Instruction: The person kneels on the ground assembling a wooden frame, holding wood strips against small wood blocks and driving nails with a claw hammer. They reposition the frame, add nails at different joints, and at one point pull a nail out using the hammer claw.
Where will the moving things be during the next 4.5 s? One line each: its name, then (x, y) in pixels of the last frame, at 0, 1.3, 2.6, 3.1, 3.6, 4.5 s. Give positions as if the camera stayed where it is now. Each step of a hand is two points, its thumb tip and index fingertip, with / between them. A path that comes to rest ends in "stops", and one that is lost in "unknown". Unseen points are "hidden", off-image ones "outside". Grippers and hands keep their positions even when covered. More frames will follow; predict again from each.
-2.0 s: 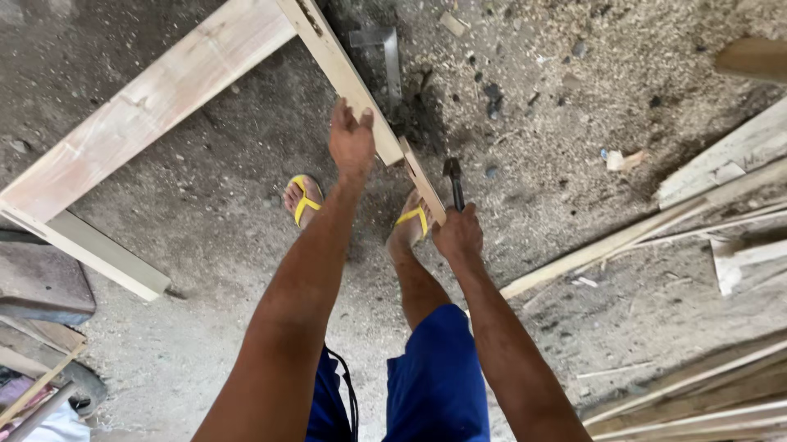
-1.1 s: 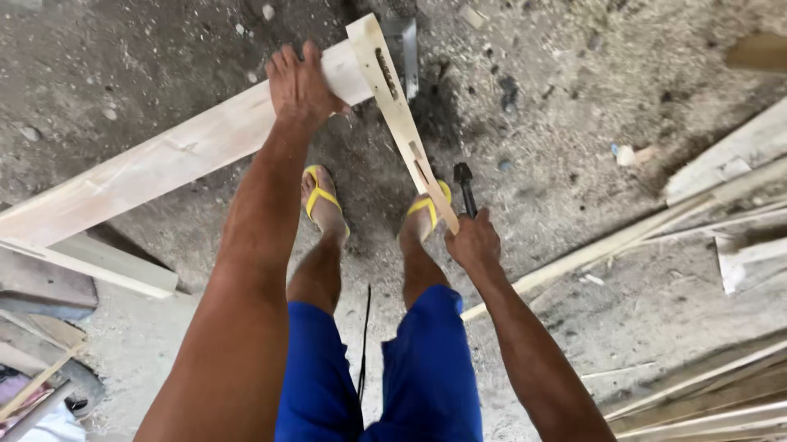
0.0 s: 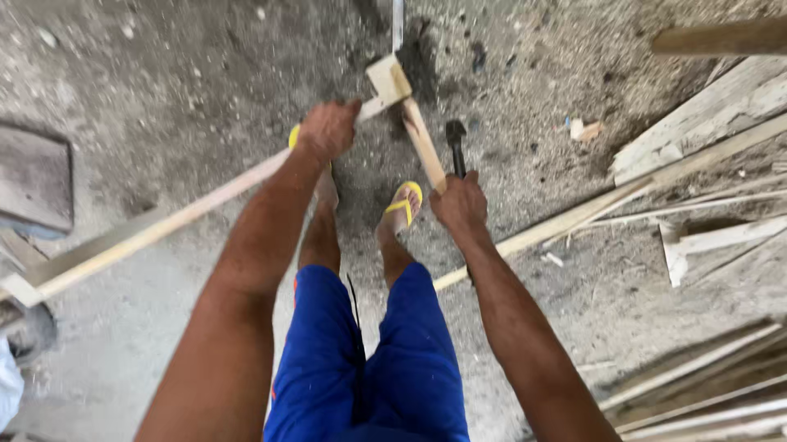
claw hammer with black handle: (459, 162) (448, 153) (453, 153) (452, 189) (451, 190) (457, 208)
long narrow wooden rail with tenon: (428, 153) (422, 147) (472, 263) (481, 287) (487, 297) (482, 287)
left hand: (356, 119)/(361, 101) (307, 150)/(315, 125) (433, 126)/(378, 97) (428, 113)/(376, 94) (426, 113)/(376, 88) (421, 109)/(388, 103)
right hand: (435, 192)/(449, 185) (424, 179)/(444, 173) (426, 182)/(446, 177) (448, 201)/(457, 181) (450, 205)/(458, 190) (459, 218)/(460, 200)

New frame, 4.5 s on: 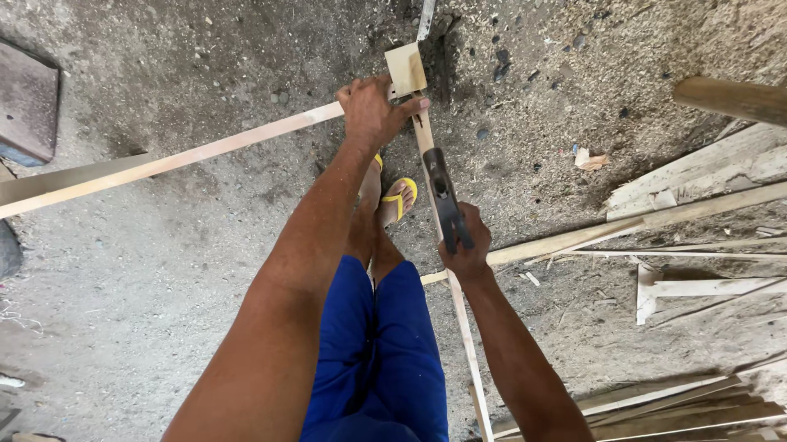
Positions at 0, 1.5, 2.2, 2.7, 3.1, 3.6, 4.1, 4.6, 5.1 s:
claw hammer with black handle: (449, 212) (439, 189) (482, 184) (518, 134) (529, 4) outside (477, 7) (548, 87) (497, 194)
wooden frame of wide plank and two square posts: (187, 157) (192, 160) (218, 162) (242, 158) (265, 148) (268, 146) (268, 151) (272, 148) (246, 147)
long narrow wooden rail with tenon: (457, 295) (457, 303) (445, 231) (440, 203) (449, 188) (459, 171) (457, 169) (458, 186) (452, 231)
left hand: (433, 106)/(401, 93) (423, 125)/(394, 84) (410, 134)/(407, 95) (448, 134)/(402, 99) (458, 120)/(409, 82) (470, 120)/(424, 82) (471, 119)/(424, 83) (470, 120)/(423, 82) (451, 113)/(407, 80)
right hand: (449, 223)/(454, 206) (437, 197)/(444, 199) (466, 176)/(474, 190) (505, 139)/(507, 137) (542, 27)/(553, 22) (497, 14)/(492, 5) (504, 3)/outside (533, 104)/(546, 89) (509, 194)/(505, 182)

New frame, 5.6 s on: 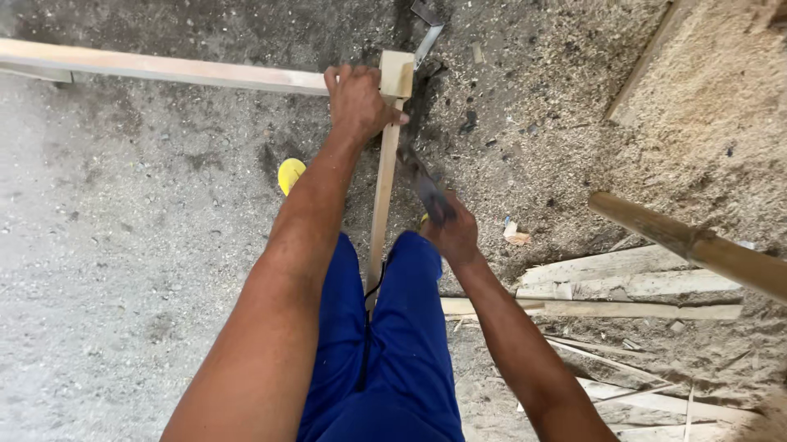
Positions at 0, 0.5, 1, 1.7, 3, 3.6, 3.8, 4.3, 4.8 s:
claw hammer with black handle: (432, 200) (409, 172) (405, 189) (463, 222) (481, 28) (490, 65) (487, 45) (462, 26) outside
wooden frame of wide plank and two square posts: (182, 70) (182, 58) (180, 76) (180, 93) (272, 114) (308, 104) (323, 93) (299, 60) (304, 55)
long narrow wooden rail with tenon: (380, 221) (381, 210) (379, 230) (382, 251) (360, 361) (373, 355) (374, 320) (374, 271) (364, 256)
left hand: (410, 120)/(380, 80) (411, 118)/(382, 79) (408, 130)/(379, 92) (419, 147)/(393, 104) (409, 136)/(399, 117) (426, 136)/(373, 113) (428, 137)/(386, 140) (398, 128)/(390, 130) (384, 124)/(375, 124)
right hand: (427, 197)/(433, 191) (416, 192)/(424, 191) (414, 202)/(422, 199) (448, 218)/(455, 223) (484, 29)/(482, 29) (480, 77)/(485, 74) (477, 62)/(485, 58) (445, 35)/(451, 30) outside

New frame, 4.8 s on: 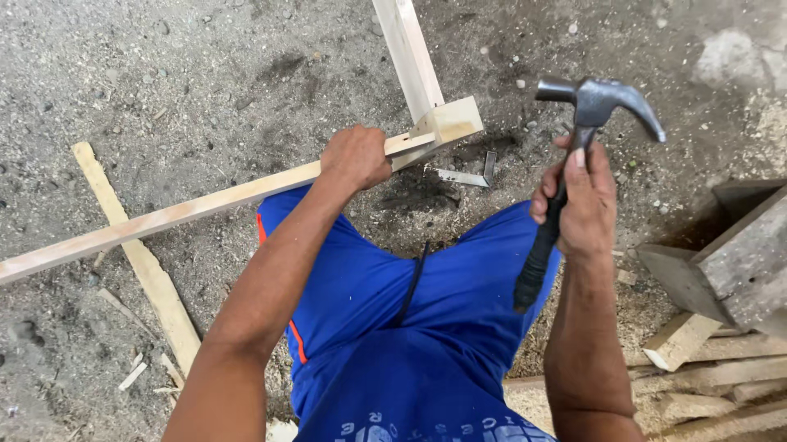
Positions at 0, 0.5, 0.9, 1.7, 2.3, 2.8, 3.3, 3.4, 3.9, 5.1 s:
claw hammer with black handle: (572, 166) (536, 136) (463, 134) (532, 115) (493, 117) (563, 138) (565, 134) (540, 139) (549, 146) (459, 162)
wooden frame of wide plank and two square posts: (406, 52) (402, 36) (409, 39) (414, 39) (415, 58) (417, 55) (417, 60) stops
right hand: (571, 159)/(557, 148) (524, 169)/(529, 128) (472, 164)/(476, 133) (511, 103)/(507, 99) (469, 107)/(471, 105) (547, 119)/(551, 124) (537, 133)/(543, 123) (523, 147)/(528, 132) (542, 148)/(533, 127) (472, 167)/(469, 151)

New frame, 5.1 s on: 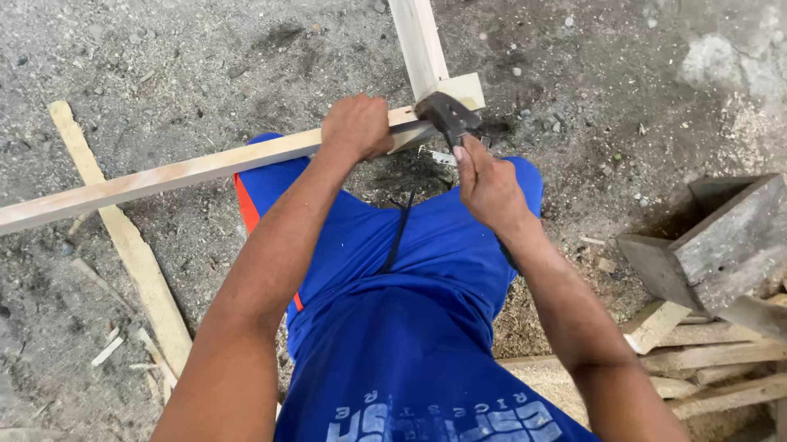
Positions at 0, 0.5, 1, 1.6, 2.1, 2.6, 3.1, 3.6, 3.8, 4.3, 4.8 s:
claw hammer with black handle: (455, 138) (545, 134) (616, 130) (604, 137) (600, 132) (507, 145) (503, 135) (491, 145) (508, 137) (498, 136) (484, 144)
wooden frame of wide plank and two square posts: (418, 39) (415, 37) (407, 37) (408, 46) (402, 48) (398, 45) (395, 50) (392, 54) (399, 63) (392, 50) (386, 48)
long narrow wooden rail with tenon: (207, 168) (210, 166) (207, 168) (200, 171) (204, 169) (202, 167) (186, 171) (195, 165) (201, 164) (186, 165) (186, 166)
left hand: (377, 137)/(373, 130) (398, 129)/(390, 120) (392, 135)/(384, 124) (390, 136)/(386, 124) (384, 138)/(375, 127) (382, 136)/(375, 128) (377, 139)/(371, 128) (379, 138)/(373, 123) (372, 133)/(365, 119) (353, 132)/(347, 122) (349, 138)/(344, 127)
right hand: (468, 143)/(466, 127) (531, 126)/(528, 137) (583, 112)/(593, 120) (572, 118)/(582, 117) (577, 126)/(578, 120) (506, 158)/(511, 148) (490, 155)/(496, 147) (499, 154)/(501, 140) (499, 149)/(504, 142) (485, 154)/(492, 148) (501, 146)/(502, 141)

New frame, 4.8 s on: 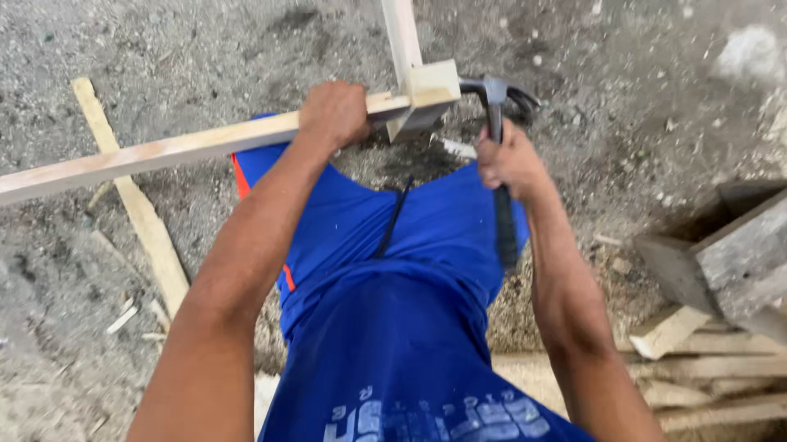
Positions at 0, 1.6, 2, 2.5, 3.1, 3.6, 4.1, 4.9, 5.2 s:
claw hammer with black handle: (497, 135) (491, 134) (482, 139) (483, 138) (502, 134) (486, 132) (486, 139) (603, 123) (484, 132)
wooden frame of wide plank and two square posts: (401, 32) (395, 37) (396, 35) (392, 36) (390, 36) (392, 41) (395, 38) (399, 47) (397, 48)
right hand: (514, 137)/(515, 133) (488, 146)/(493, 141) (477, 147)/(482, 146) (485, 149)/(487, 145) (486, 148)/(491, 144) (470, 149)/(473, 144) (473, 155)/(476, 147) (577, 107)/(578, 106) (465, 141)/(469, 132)

